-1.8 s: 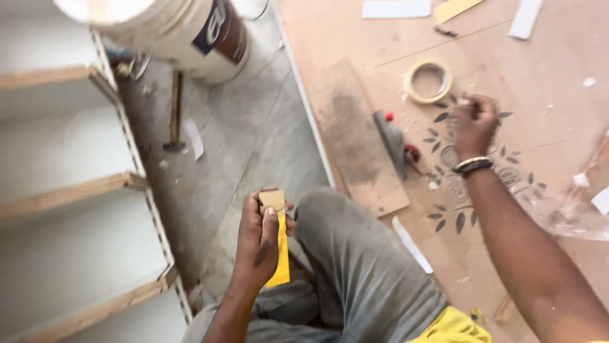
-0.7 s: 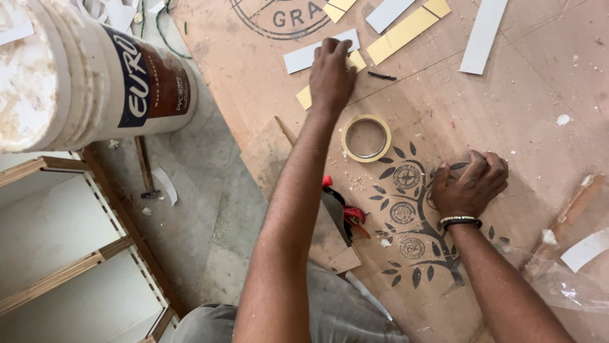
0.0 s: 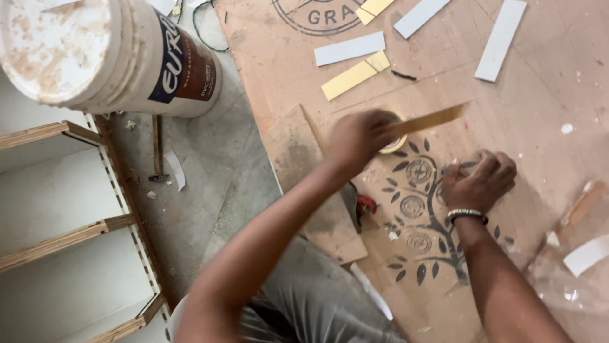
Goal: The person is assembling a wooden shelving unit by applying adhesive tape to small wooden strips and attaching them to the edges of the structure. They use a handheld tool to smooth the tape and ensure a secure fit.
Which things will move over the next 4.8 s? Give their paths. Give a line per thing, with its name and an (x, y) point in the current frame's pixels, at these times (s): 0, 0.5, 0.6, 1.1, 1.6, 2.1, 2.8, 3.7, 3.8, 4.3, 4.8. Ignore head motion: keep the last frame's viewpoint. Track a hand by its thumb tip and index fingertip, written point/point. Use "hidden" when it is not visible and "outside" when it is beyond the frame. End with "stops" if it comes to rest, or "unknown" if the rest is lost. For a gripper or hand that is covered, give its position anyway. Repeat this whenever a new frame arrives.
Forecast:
gold laminate strip with one slit: (355, 76) (355, 76) (355, 76) (355, 76) (355, 76) (355, 76) (239, 245) (244, 304) (242, 305) (243, 299) (320, 182)
gold laminate strip with slit near end: (423, 121) (220, 280) (217, 294) (215, 342) (326, 147) (404, 103) stops
white-backed gold laminate strip: (349, 49) (349, 49) (349, 49) (349, 49) (349, 49) (352, 44) (359, 105) stops
left hand: (392, 131)/(383, 129) (203, 300)/(206, 294) (202, 312)/(205, 303) (219, 326)/(234, 323) (209, 319)/(188, 277) (246, 306)/(239, 272) (211, 273)/(160, 238) outside/(202, 333) outside/(200, 335) (211, 334)/(221, 316) (249, 303)/(237, 273)
right hand: (460, 166)/(482, 156) (353, 215)/(350, 204) (289, 254)/(282, 236) (228, 305)/(222, 286) (363, 167)/(366, 163) (361, 73)/(368, 36) (266, 229)/(267, 235) (274, 299)/(260, 282) (270, 304)/(257, 284) (256, 279)/(247, 264) (350, 180)/(353, 172)

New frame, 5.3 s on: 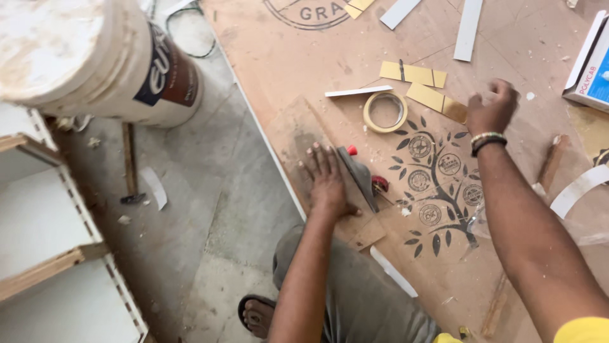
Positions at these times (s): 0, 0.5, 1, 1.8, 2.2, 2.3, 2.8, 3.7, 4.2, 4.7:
gold laminate strip with slit near end: (413, 73) (417, 51) (430, 51) stops
gold laminate strip with two slits: (359, 7) (359, 7) (359, 7) (365, 90) (370, 154) (369, 164) (292, 254) (286, 243) (281, 242) (286, 236)
left hand: (361, 214)/(326, 147) (360, 216)/(325, 145) (360, 215)/(326, 145) (359, 214)/(324, 144) (354, 216)/(321, 154) (335, 228)/(310, 170) (253, 318)/(255, 304) (236, 307)/(231, 278) (230, 298)/(227, 278) (234, 294)/(226, 269)
right hand: (473, 96)/(486, 85) (433, 67)/(448, 56) (334, 40)/(352, 8) (347, 31)/(348, 23) (398, 149)/(395, 137) (399, 161)/(395, 148) (324, 256)/(318, 236) (319, 250)/(330, 205) (317, 255)/(333, 205) (319, 245)/(330, 204)

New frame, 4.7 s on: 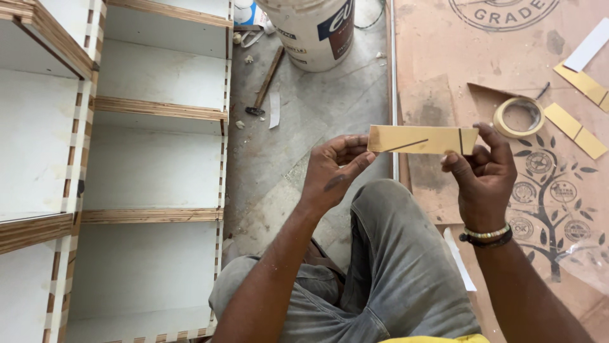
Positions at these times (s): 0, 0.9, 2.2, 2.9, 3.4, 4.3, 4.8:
gold laminate strip with two slits: (422, 140) (426, 145) (430, 155) (436, 164) (431, 162) (431, 169) (436, 165)
hand plane with red knob: (479, 151) (479, 151) (470, 150) (476, 164) (477, 163) (477, 173) (479, 168)
left hand: (372, 155)/(370, 139) (374, 159)/(371, 146) (445, 162)/(450, 144) (452, 143)/(435, 127) (453, 137)/(434, 117) (453, 141)/(434, 120) (451, 137)/(431, 123)
right hand: (450, 156)/(476, 127) (464, 166)/(483, 146) (460, 164)/(475, 151) (482, 161)/(483, 166) (488, 152)/(488, 166) (489, 161)/(489, 175) (490, 156)/(490, 170)

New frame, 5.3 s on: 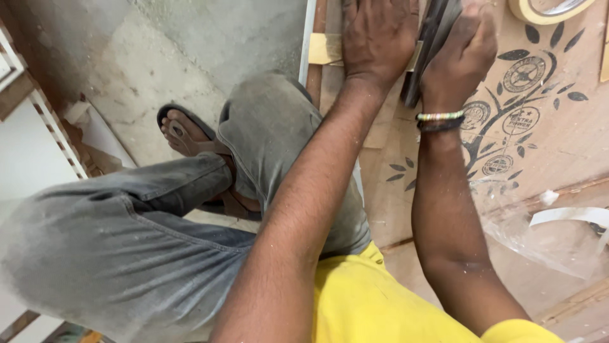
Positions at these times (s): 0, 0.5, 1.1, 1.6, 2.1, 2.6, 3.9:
hand plane with red knob: (428, 46) (426, 59) (438, 34) (433, 40) (417, 84) (412, 98) (434, 43)
left hand: (407, 10)/(395, 1) (413, 5)/outside (419, 14)/outside (419, 10)/outside (421, 11)/outside (418, 11)/outside (420, 3)/outside
right hand: (469, 19)/(455, 41) (458, 42)/(447, 62) (470, 19)/(457, 34) (467, 22)/(452, 47) (452, 59)/(441, 75) (448, 70)/(438, 85) (466, 27)/(454, 51)

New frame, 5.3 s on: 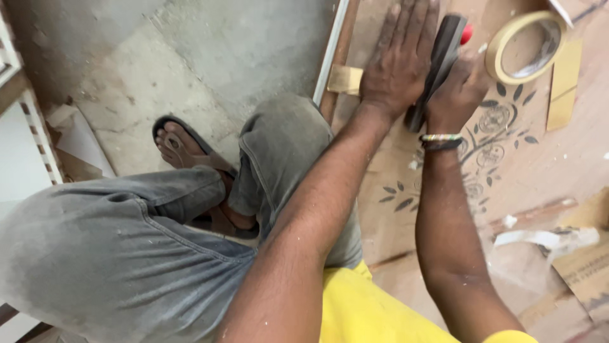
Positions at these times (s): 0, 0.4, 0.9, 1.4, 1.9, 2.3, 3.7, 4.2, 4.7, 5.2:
gold laminate strip with two slits: (371, 84) (368, 89) (365, 94) (391, 82) (399, 127) (240, 209) (178, 200) (183, 191) (193, 190) (192, 195)
hand plane with red knob: (438, 72) (442, 53) (426, 101) (422, 126) (422, 145) (423, 164) stops
left hand: (425, 52)/outside (423, 57)/(429, 8) (433, 57)/(437, 9) (399, 99)/(391, 57) (375, 147)/(363, 115) (231, 235)/(229, 207) (175, 217)/(173, 199) (173, 218)/(180, 200) (181, 219)/(186, 199) (185, 221)/(191, 198)
right hand: (467, 59)/(453, 81) (478, 33)/(462, 53) (453, 85)/(442, 101) (451, 115)/(438, 126) (441, 178)/(473, 162) (273, 208)/(280, 190) (207, 175)/(203, 163) (224, 159)/(213, 150) (224, 164)/(227, 155) (232, 172)/(213, 169)

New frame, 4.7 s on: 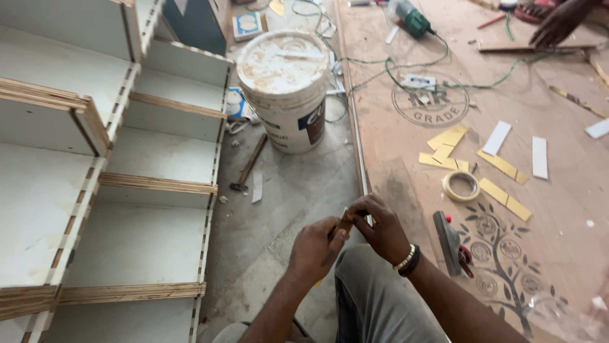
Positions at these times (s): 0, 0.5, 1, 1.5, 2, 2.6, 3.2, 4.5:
gold laminate strip with two slits: (343, 227) (343, 229) (349, 228) (358, 230) (356, 227) (357, 228) (359, 220) (349, 217)
left hand: (343, 230)/(341, 232) (344, 231)/(342, 231) (351, 231)/(349, 231) (362, 231)/(358, 232) (360, 229)/(359, 229) (360, 230)/(360, 229) (363, 222)/(362, 217) (350, 217)/(352, 213)
right hand: (351, 215)/(351, 210) (354, 220)/(349, 213) (358, 217)/(357, 212) (366, 220)/(363, 212) (366, 218)/(362, 211) (363, 219)/(363, 214) (369, 215)/(366, 204) (366, 216)/(370, 211)

